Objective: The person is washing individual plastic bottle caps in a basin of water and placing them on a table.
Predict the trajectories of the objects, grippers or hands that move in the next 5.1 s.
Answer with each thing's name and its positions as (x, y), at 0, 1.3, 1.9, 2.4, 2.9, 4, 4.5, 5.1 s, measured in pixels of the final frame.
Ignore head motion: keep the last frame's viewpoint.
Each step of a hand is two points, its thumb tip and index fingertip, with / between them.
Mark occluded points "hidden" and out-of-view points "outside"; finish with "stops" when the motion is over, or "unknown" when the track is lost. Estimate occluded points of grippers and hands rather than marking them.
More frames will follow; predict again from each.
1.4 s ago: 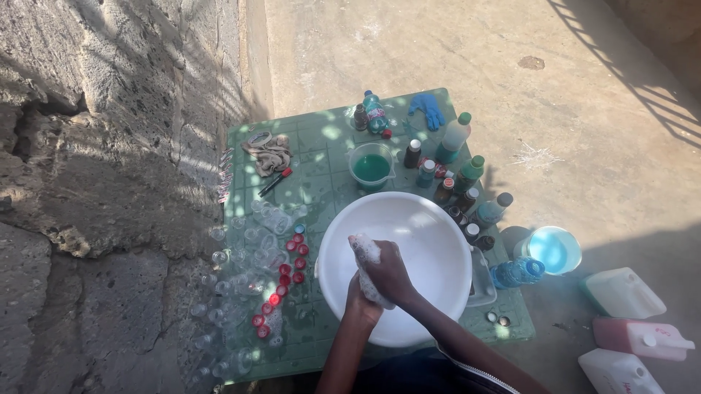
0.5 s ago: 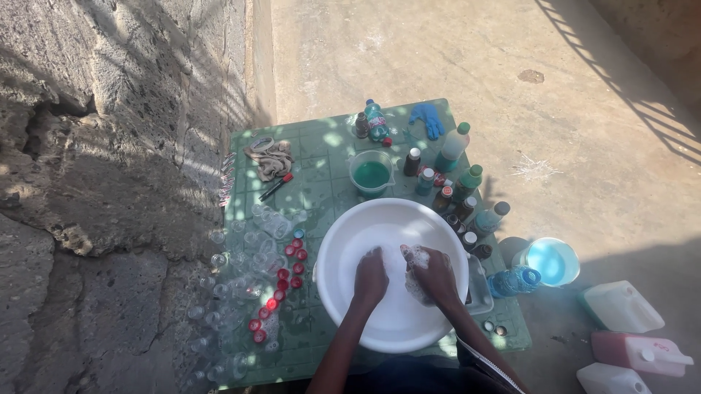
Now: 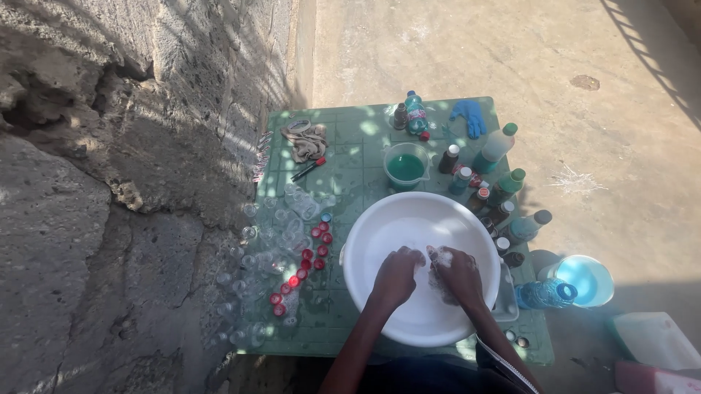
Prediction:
soapy mesh scrubbing cloth: (439, 268) (441, 278) (449, 268) (443, 268) (423, 247) (411, 241) (423, 257) (386, 256)
red bottle cap: hidden hidden hidden hidden (386, 251) (391, 254) (378, 264) hidden
left hand: (407, 270)/(419, 262) (298, 313)/(293, 305) (387, 241)/(386, 236) (422, 289)/(420, 293) (396, 251)/(394, 243) (388, 247)/(394, 245) (377, 260)/(373, 255) (386, 244)/(392, 241)
right hand: (428, 256)/(438, 250) (430, 255)/(434, 277) (444, 242)/(445, 257) (437, 251)/(443, 247) (422, 252)/(422, 229) (413, 248)/(419, 245) (416, 265)/(417, 261) (387, 253)/(381, 234)

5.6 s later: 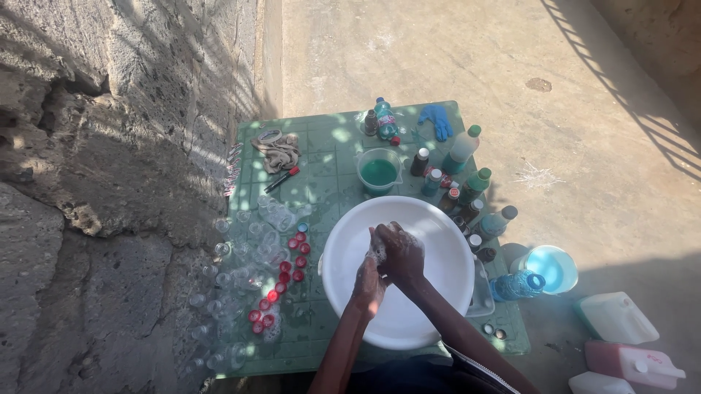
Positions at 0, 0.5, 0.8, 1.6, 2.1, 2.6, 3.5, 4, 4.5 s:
soapy mesh scrubbing cloth: (378, 248) (421, 245) (377, 242) (401, 256) (379, 254) (383, 269) (371, 261) (404, 252) (412, 255)
red bottle cap: hidden (366, 254) (358, 254) (364, 254) (362, 258) (371, 256) (384, 260) (391, 263) (306, 255)
left hand: (372, 244)/(385, 235) (372, 253)/(360, 247) (361, 255)/(358, 251) (358, 251)/(360, 242) (363, 252)/(363, 249) (372, 255)/(373, 250) (359, 264)/(374, 274) (389, 261)/(389, 253) (300, 259)/(301, 247)
right hand: (377, 252)/(380, 239) (391, 250)/(401, 240) (368, 244)/(372, 244) (395, 264)/(394, 247) (370, 262)/(375, 237) (381, 260)/(376, 261) (362, 253)/(374, 257) (400, 253)/(406, 250) (404, 249)/(413, 256)

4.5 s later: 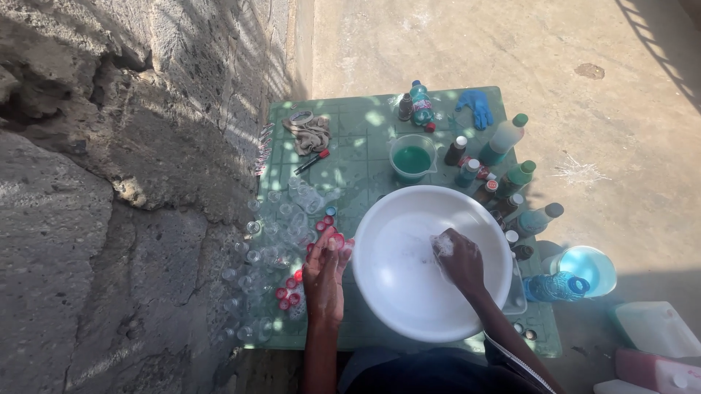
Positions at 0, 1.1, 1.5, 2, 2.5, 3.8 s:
soapy mesh scrubbing cloth: (442, 247) (442, 256) (447, 246) (455, 240) (436, 246) (438, 223)
red bottle cap: (336, 241) (305, 288) stops
red bottle cap: hidden hidden hidden hidden (400, 247) (403, 263)
left hand: (331, 245)/(331, 233) (301, 294)/(308, 305) (337, 244)/(347, 252) (440, 279)/(432, 263) (404, 257)/(397, 247) (401, 246)/(403, 241)
right hand: (434, 241)/(443, 249) (435, 252)/(439, 253) (444, 239)/(447, 240) (449, 228)/(453, 224) (428, 242)/(443, 235) (421, 225)/(432, 230)

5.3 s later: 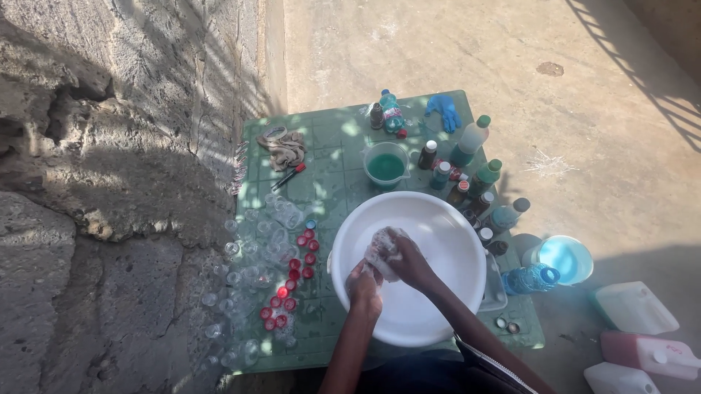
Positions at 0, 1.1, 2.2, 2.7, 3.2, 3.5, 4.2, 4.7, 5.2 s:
soapy mesh scrubbing cloth: (382, 252) (388, 254) (386, 255) (397, 244) (417, 244) (422, 244) (418, 251) (417, 255) (420, 249)
red bottle cap: hidden (376, 269) (365, 261) (397, 277) (402, 263) (370, 258) (296, 301) (295, 298) (295, 294)
left hand: (369, 262)/(367, 256) (374, 269)/(372, 259) (367, 256)/(367, 250) (391, 264)/(400, 262) (406, 263)/(403, 248) (356, 248)/(363, 249) (315, 288)/(304, 296) (308, 284)/(288, 287) (329, 252)/(330, 253)
right hand: (378, 254)/(382, 227) (379, 267)/(385, 253) (375, 254)/(378, 240) (399, 250)/(397, 245) (413, 238)/(418, 243) (414, 239)/(421, 245) (407, 247)/(418, 251) (407, 253)/(419, 254) (411, 245)/(422, 246)

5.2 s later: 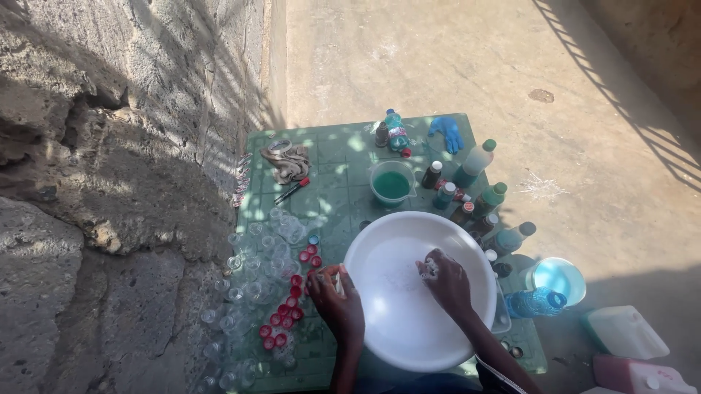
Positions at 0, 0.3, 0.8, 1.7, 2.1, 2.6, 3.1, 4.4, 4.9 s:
soapy mesh scrubbing cloth: (429, 269) (431, 266) (424, 269) (397, 265) (407, 263) (385, 273) (416, 265) (398, 282) (403, 271)
left hand: (341, 272)/(341, 272) (406, 300)/(392, 274) (392, 295)/(395, 294) (384, 287)/(379, 271) (376, 280)/(386, 271) (378, 293)/(375, 279) (392, 275)/(380, 275) (385, 274)/(391, 272) (387, 271)/(392, 288)
right hand: (420, 266)/(431, 266) (420, 261)/(431, 262) (417, 271)/(424, 265) (398, 276)/(400, 252) (404, 269)/(407, 257) (392, 279)/(383, 266) (411, 270)/(417, 261) (395, 281)/(403, 288) (399, 278)/(403, 276)

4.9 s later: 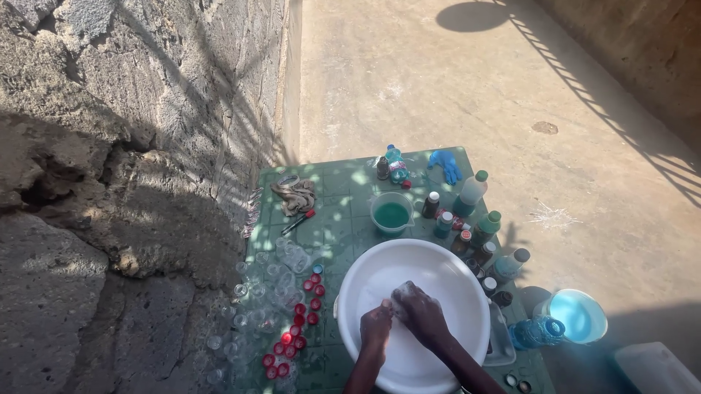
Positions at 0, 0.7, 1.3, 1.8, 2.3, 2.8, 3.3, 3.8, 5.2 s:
soapy mesh scrubbing cloth: (401, 300) (403, 304) (405, 309) (403, 314) (404, 306) (393, 303) (427, 291) (430, 304) (423, 313)
left hand: (385, 300)/(390, 317) (389, 299)/(393, 302) (394, 302)/(393, 295) (394, 304)/(394, 292) (372, 301)/(374, 295) (386, 310)/(396, 306) (398, 308)/(397, 286) (409, 313)/(398, 284) (312, 343)/(312, 348)
right hand: (397, 307)/(401, 305) (400, 306)/(402, 302) (401, 305)/(402, 301) (402, 308)/(403, 304) (399, 315)/(402, 305) (386, 309)/(395, 308) (413, 297)/(420, 298) (419, 307)/(425, 305) (415, 317)/(419, 315)

